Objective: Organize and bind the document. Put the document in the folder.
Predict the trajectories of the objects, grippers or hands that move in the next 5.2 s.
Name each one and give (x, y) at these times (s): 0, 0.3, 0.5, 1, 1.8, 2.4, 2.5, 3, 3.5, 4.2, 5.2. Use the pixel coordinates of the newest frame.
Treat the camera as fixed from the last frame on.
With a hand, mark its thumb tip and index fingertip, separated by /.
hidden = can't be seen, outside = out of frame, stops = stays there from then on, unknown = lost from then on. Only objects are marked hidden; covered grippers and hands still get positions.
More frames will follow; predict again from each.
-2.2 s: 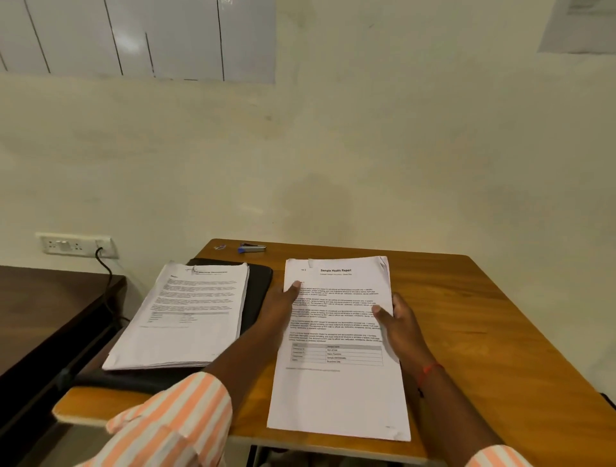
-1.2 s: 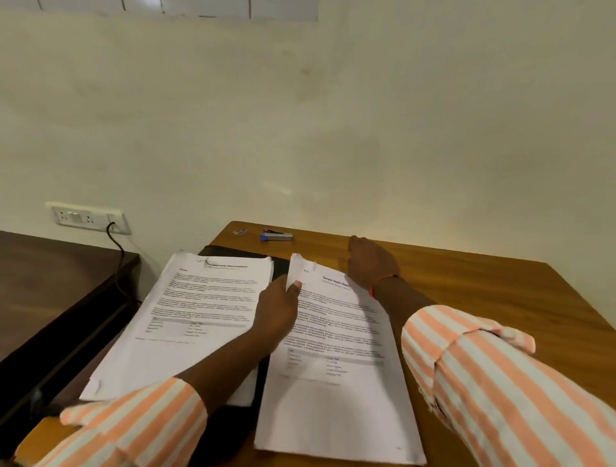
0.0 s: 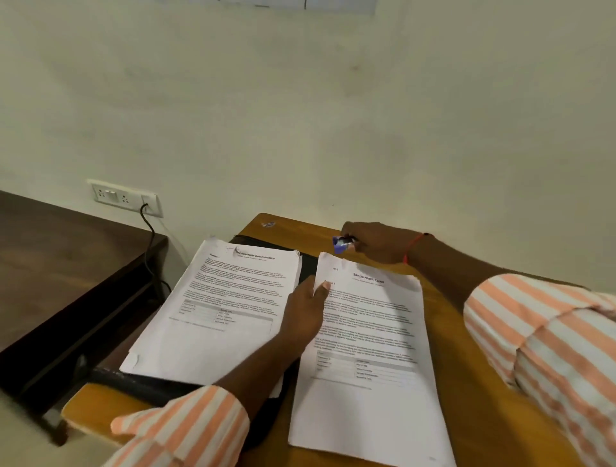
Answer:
stapled audit report document: (366, 351) (369, 356) (369, 353) (371, 355) (370, 358) (367, 362) (367, 362) (369, 351) (351, 354) (362, 349) (285, 303)
small blue stapler: (344, 243) (336, 259) (338, 257) (338, 263) (341, 267) (339, 271) (342, 268) (343, 248) (317, 242) (312, 232) (312, 232)
left hand: (329, 280)/(331, 283) (332, 283)/(333, 282) (333, 281)/(332, 280) (334, 282)/(331, 281) (334, 282)/(332, 285) (339, 283)/(337, 288) (336, 283)/(336, 287) (325, 282)/(326, 286) (318, 280)/(311, 278) (320, 279)/(322, 282) (247, 277)/(239, 277)
right hand: (345, 246)/(345, 244) (342, 262)/(336, 250) (343, 263)/(339, 245) (333, 270)/(335, 247) (337, 276)/(331, 260) (337, 273)/(332, 261) (341, 273)/(335, 258) (352, 255)/(349, 247) (326, 240)/(325, 239) (354, 241)/(354, 241) (337, 299)/(340, 298)

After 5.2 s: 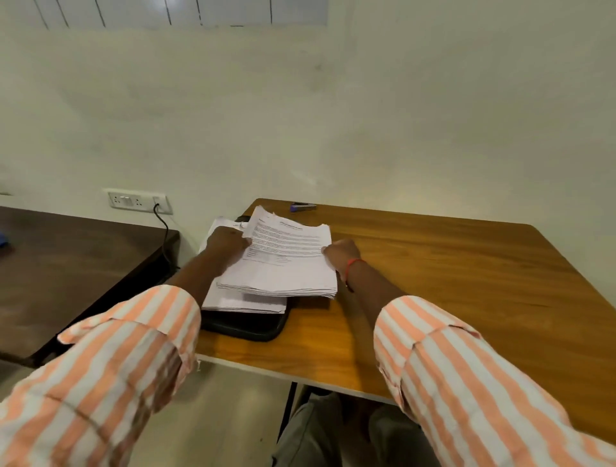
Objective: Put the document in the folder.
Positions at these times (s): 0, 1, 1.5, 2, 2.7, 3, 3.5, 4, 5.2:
stapled audit report document: (283, 257) (246, 265) (280, 247) (372, 219) (389, 223) (399, 222) (501, 283) (516, 287) (522, 289)
stack of printed papers: (241, 299) (244, 274) (280, 255) (372, 223) (389, 225) (399, 225) (496, 286) (510, 290) hidden
black zip folder: (245, 321) (245, 321) (245, 321) (245, 321) (245, 321) (245, 321) (245, 321) (245, 321) (249, 272)
left hand: (251, 239)/(245, 242) (212, 249)/(207, 256) (248, 232)/(255, 224) (337, 200)/(329, 192) (353, 226)/(345, 221) (367, 231)/(361, 226) (463, 284)/(455, 280) (479, 288)/(457, 290) (309, 287)/(303, 287)
right hand: (323, 249)/(326, 250) (286, 261)/(289, 263) (307, 237)/(311, 236) (404, 208)/(412, 198) (412, 250)/(417, 237) (429, 249)/(432, 241) (541, 301)/(546, 300) (558, 307)/(563, 308) (342, 266)/(347, 259)

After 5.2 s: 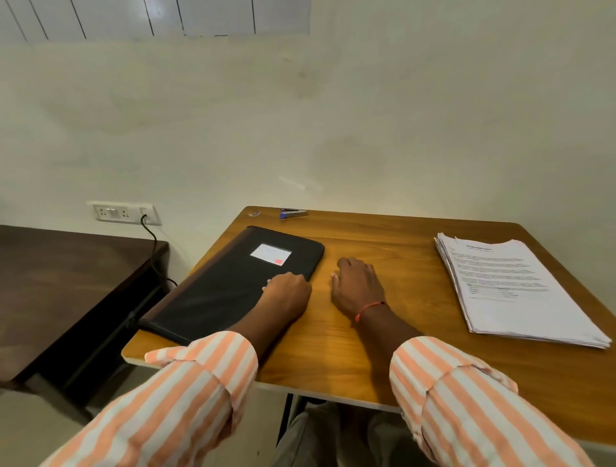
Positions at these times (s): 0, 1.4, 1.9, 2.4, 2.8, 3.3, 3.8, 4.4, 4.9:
black zip folder: (239, 282) (315, 290) (315, 292) (307, 283) (308, 282) (311, 284) (313, 282) (329, 273) (349, 269)
left hand: (300, 295)/(295, 294) (349, 340)/(342, 300) (348, 336)/(344, 299) (350, 323)/(339, 293) (352, 321)/(339, 291) (353, 321)/(342, 290) (352, 323)/(340, 293) (335, 317)/(302, 291) (331, 326)/(323, 300)
right hand: (334, 271)/(338, 265) (409, 278)/(408, 272) (403, 262)/(398, 261) (406, 281)/(403, 284) (415, 311)/(412, 308) (420, 314)/(416, 312) (407, 314)/(401, 317) (413, 300)/(414, 300) (389, 300)/(384, 304)

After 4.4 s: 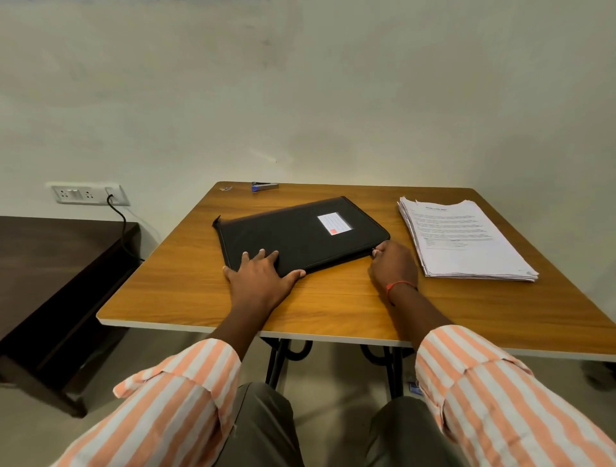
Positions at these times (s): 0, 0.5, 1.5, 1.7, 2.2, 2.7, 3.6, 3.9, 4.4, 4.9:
black zip folder: (300, 236) (318, 231) (321, 231) (320, 231) (321, 231) (329, 228) (343, 231) stops
left hand: (304, 269)/(274, 250) (301, 277)/(293, 255) (303, 267)/(303, 257) (303, 267)/(302, 255) (289, 265)/(283, 240) (289, 255)/(271, 232) (299, 272)/(289, 250) (286, 258)/(290, 252) (301, 269)/(290, 252) (320, 269)/(289, 243)
right hand: (376, 253)/(377, 253) (354, 253)/(350, 257) (346, 268)/(342, 274) (352, 268)/(345, 270) (335, 278)/(328, 281) (349, 270)/(342, 273) (325, 275)/(323, 282) (295, 278)/(295, 284) (341, 262)/(343, 259) (385, 261)/(405, 257)

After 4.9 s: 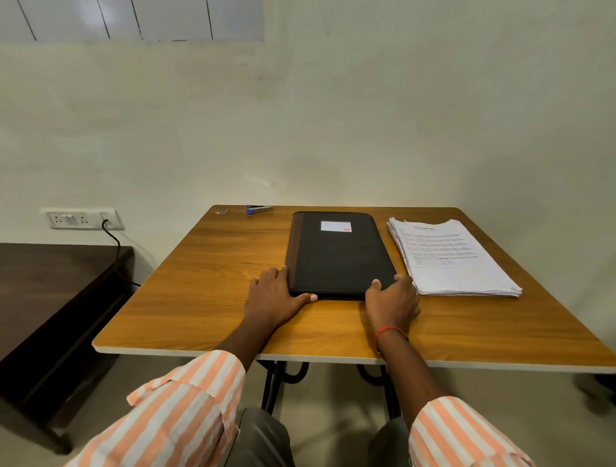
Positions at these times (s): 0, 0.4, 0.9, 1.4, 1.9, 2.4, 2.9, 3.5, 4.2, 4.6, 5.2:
black zip folder: (340, 251) (334, 244) (302, 247) (276, 245) (273, 248) (280, 266) (275, 272) (278, 277) (287, 258) (294, 261) (294, 261)
left hand: (314, 291)/(284, 266) (302, 278)/(284, 277) (262, 262)/(266, 284) (256, 277)/(231, 272) (264, 275)/(248, 255) (256, 285)/(247, 273) (257, 278)/(241, 272) (241, 280)/(235, 266) (349, 278)/(340, 266) (347, 280)/(347, 282) (353, 296)/(359, 290)
right hand: (377, 281)/(396, 277) (376, 255)/(394, 235) (347, 283)/(358, 274) (336, 290)/(350, 281) (309, 311)/(329, 309) (278, 326)/(301, 318) (331, 282)/(341, 263) (325, 310)/(346, 297) (356, 271)/(342, 271) (365, 282)/(355, 290) (409, 268)/(424, 261)

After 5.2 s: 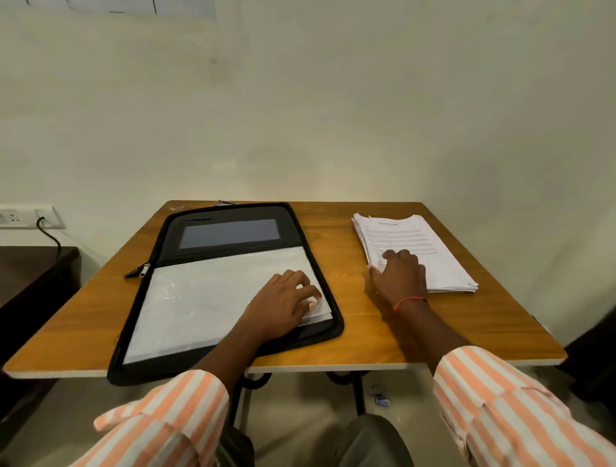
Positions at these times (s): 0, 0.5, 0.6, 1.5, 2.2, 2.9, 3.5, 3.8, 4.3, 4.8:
stapled audit report document: (412, 250) (413, 257) (412, 263) (402, 279) (397, 275) (400, 234) (385, 244) (337, 291) (356, 283) (400, 252)
left hand: (312, 298)/(319, 292) (312, 296)/(318, 289) (312, 296)/(318, 289) (333, 286)/(327, 293) (352, 272)/(337, 270) (360, 211)/(355, 203) (365, 208)/(357, 204) (335, 245)/(337, 238) (331, 241)/(325, 234) (307, 277)/(301, 274)
right hand: (371, 266)/(386, 258) (374, 282)/(381, 283) (375, 287)/(378, 294) (427, 286)/(446, 292) (433, 291)/(436, 287) (440, 243)/(451, 231) (449, 226)/(468, 212) (414, 260)/(408, 245) (408, 277)/(405, 269) (440, 281)/(442, 269)

